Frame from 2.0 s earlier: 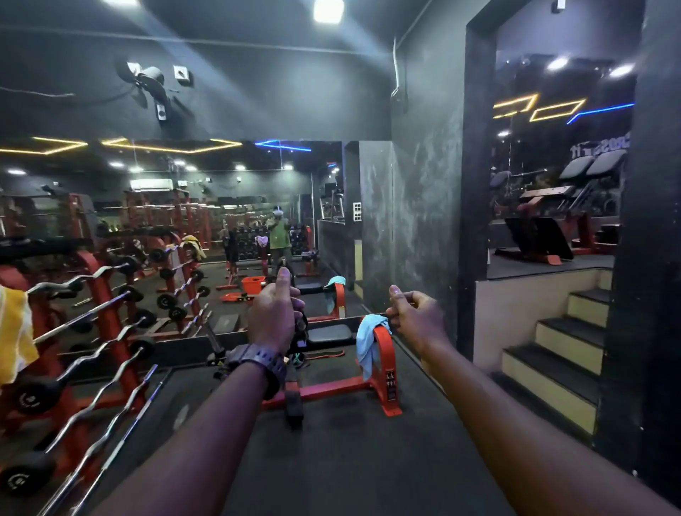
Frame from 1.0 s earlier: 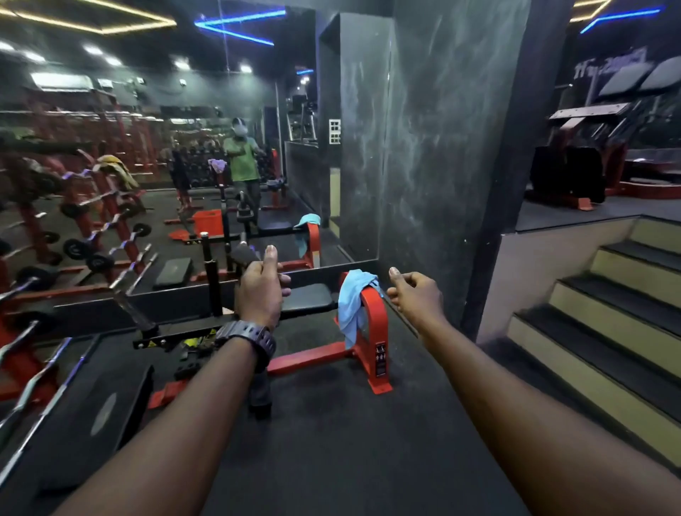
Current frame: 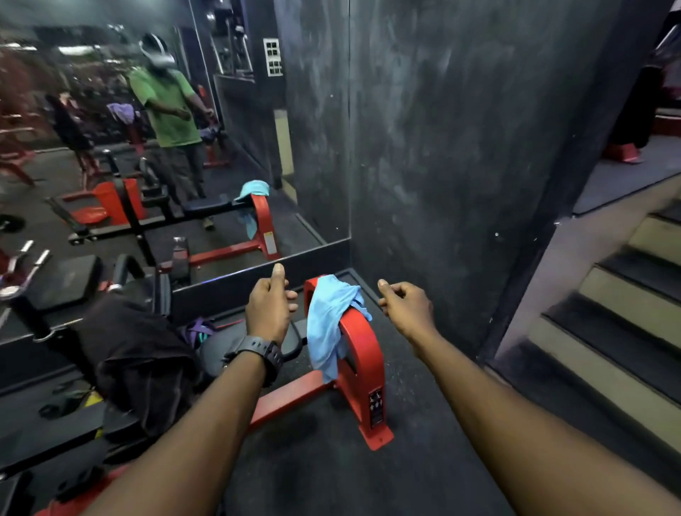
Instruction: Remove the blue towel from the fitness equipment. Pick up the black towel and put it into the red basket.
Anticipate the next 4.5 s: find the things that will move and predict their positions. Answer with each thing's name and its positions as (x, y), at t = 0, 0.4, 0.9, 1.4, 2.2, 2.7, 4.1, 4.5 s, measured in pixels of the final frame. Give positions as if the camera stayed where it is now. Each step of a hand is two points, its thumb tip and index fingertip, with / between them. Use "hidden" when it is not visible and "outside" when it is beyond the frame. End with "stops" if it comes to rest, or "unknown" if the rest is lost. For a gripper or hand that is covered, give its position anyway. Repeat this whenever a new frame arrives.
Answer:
light blue towel: (328, 318) (328, 318) (328, 318) (335, 310) (235, 259) (156, 225) (69, 210) outside
black towel: (138, 356) (138, 356) (138, 356) (138, 356) (138, 356) (141, 354) (36, 272) outside
left hand: (278, 264)/(289, 286) (290, 228)/(299, 244) (320, 252)/(323, 261) (335, 296)/(327, 296) (232, 217)/(234, 210) (107, 286)/(75, 299) outside unknown
right hand: (380, 281)/(378, 298) (351, 249)/(352, 262) (344, 267)/(347, 275) (333, 283)/(345, 282) (237, 245)/(236, 237) (139, 206)/(143, 190) (16, 175)/(25, 158) outside

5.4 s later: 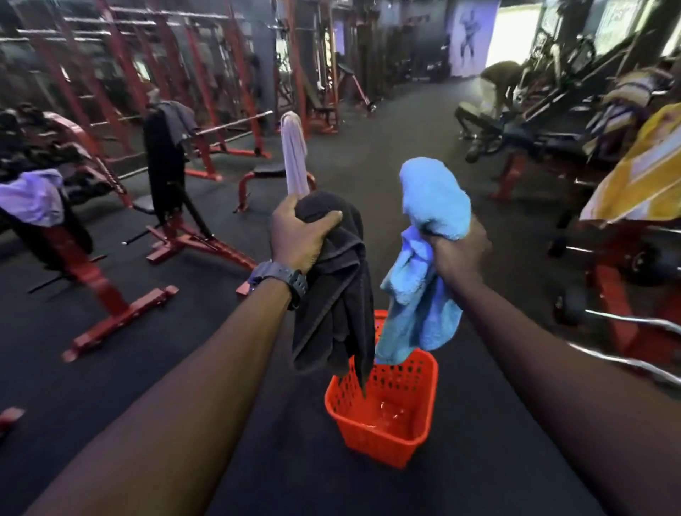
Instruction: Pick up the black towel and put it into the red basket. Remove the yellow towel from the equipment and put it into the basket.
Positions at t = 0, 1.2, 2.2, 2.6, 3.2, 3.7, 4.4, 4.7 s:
light blue towel: (426, 255) (399, 433) stops
black towel: (332, 285) (367, 350) hidden hidden hidden hidden hidden hidden
yellow and white towel: (642, 176) (642, 176) (642, 176) (642, 176) (642, 176) (642, 176) (673, 178) outside
left hand: (339, 212)/(321, 210) (396, 274)/(399, 284) outside/(644, 19) outside outside outside outside outside
right hand: (422, 231)/(432, 220) (421, 302)/(435, 307) outside outside outside outside outside outside

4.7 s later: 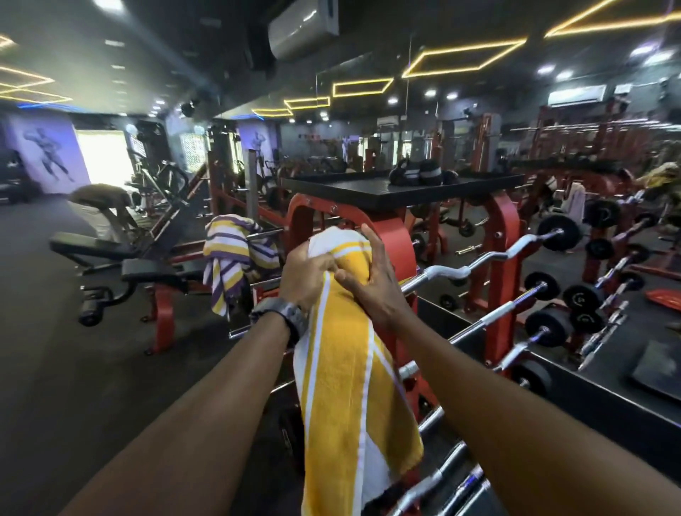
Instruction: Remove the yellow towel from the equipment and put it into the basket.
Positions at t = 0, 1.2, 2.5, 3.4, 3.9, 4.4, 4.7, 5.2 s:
yellow and white towel: (349, 372) (237, 295) (254, 264) (237, 256) (46, 359) outside hidden hidden
purple, yellow and white striped towel: (234, 255) (234, 255) (217, 252) (220, 236) (171, 322) outside outside hidden
left hand: (335, 255)/(338, 245) (119, 201)/(116, 206) (218, 206)/(219, 207) (216, 192)/(224, 189) (174, 234)/(199, 229) outside unknown
right hand: (333, 269)/(362, 223) (192, 232)/(220, 188) (236, 223)/(250, 199) (235, 219)/(244, 188) (61, 302)/(18, 251) unknown

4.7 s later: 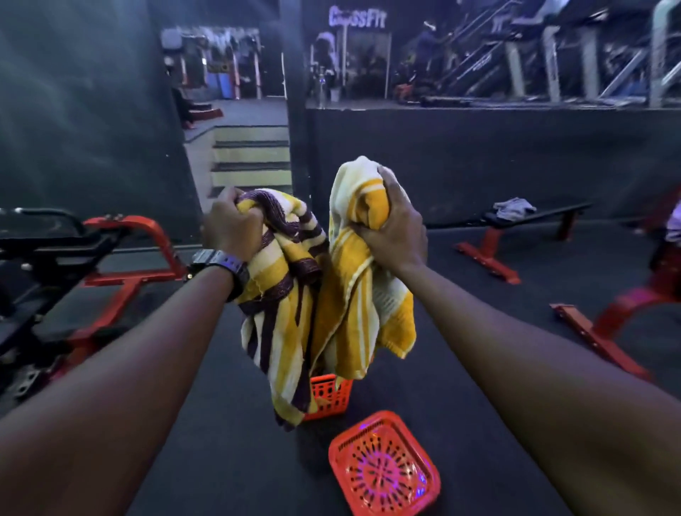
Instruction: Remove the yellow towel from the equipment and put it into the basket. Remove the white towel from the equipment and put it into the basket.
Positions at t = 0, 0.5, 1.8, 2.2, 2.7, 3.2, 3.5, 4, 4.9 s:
yellow and white towel: (364, 271) (341, 236) (327, 340) (327, 340) hidden hidden hidden hidden hidden
purple, yellow and white striped towel: (280, 298) (293, 252) (307, 323) (307, 323) hidden hidden hidden hidden hidden
left hand: (251, 210)/(254, 202) (275, 195)/(275, 190) (314, 296)/(313, 300) (359, 201)/(361, 209) (468, 114)/(474, 134) outside outside unknown
right hand: (350, 222)/(382, 165) (332, 205)/(355, 165) (330, 309)/(339, 310) (388, 215)/(384, 226) (541, 130)/(517, 156) outside unknown

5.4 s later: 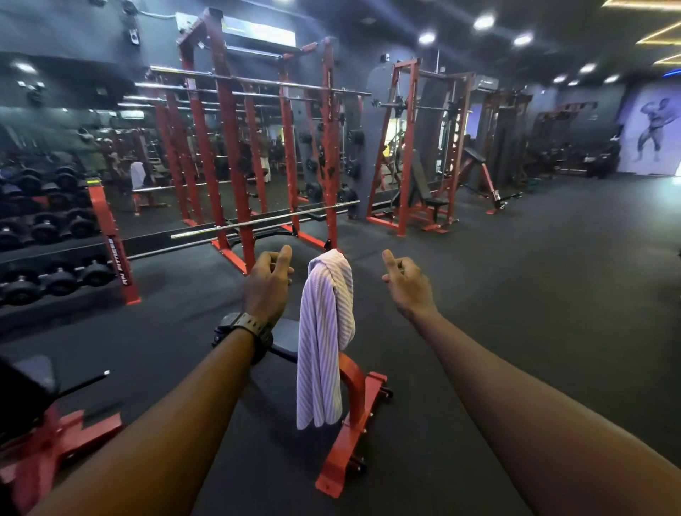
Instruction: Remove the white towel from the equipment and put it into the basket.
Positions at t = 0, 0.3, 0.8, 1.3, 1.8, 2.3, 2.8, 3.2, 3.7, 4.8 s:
white ribbed towel: (323, 332) (323, 332) (323, 332) (329, 323) (322, 311) (233, 255) (56, 282) outside outside outside
left hand: (284, 244)/(292, 262) (292, 224)/(297, 239) (316, 238)/(317, 248) (324, 270)/(316, 266) (301, 249)/(304, 258) (206, 182)/(211, 182) outside/(5, 180) outside outside unknown
right hand: (386, 250)/(384, 272) (361, 235)/(361, 251) (338, 241)/(342, 251) (321, 255)/(329, 254) (310, 240)/(312, 247) (210, 214)/(208, 178) (14, 210)/(4, 185) outside outside outside

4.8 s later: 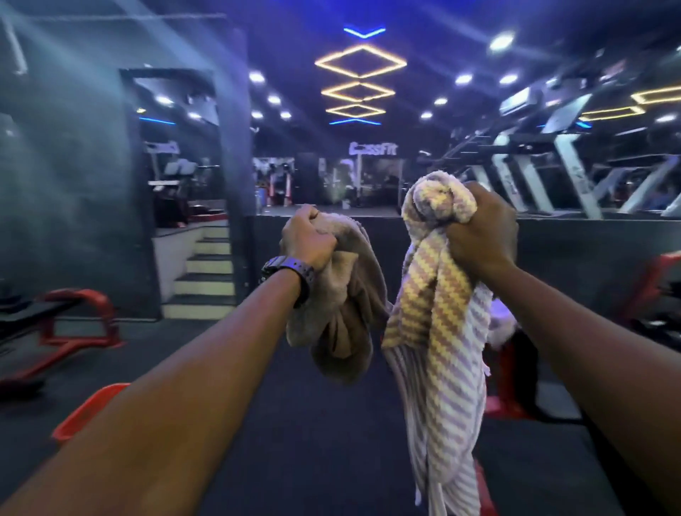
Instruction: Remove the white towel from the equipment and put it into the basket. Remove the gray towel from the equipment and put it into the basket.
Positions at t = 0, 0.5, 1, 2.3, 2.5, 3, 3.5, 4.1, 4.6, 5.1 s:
white ribbed towel: (439, 335) (174, 345) (58, 322) (58, 281) (69, 298) (91, 362) (102, 401) (102, 401) hidden hidden
gray towel: (340, 298) (59, 336) outside (24, 290) (45, 305) (75, 370) (70, 414) hidden hidden hidden
left hand: (322, 238)/(323, 225) (26, 275)/(13, 258) outside (24, 276)/(20, 269) (47, 298)/(43, 294) (81, 366)/(76, 363) (96, 379)/(97, 381) (122, 263)/(124, 269) (154, 215)/(158, 224) (211, 224)/(210, 234)
right hand: (454, 228)/(450, 203) (186, 240)/(182, 221) (67, 229)/(65, 212) (64, 250)/(65, 237) (76, 277)/(82, 266) (91, 351)/(110, 345) (113, 377)/(118, 386) (149, 266)/(152, 277) (167, 210)/(174, 225) (226, 232)/(236, 252)

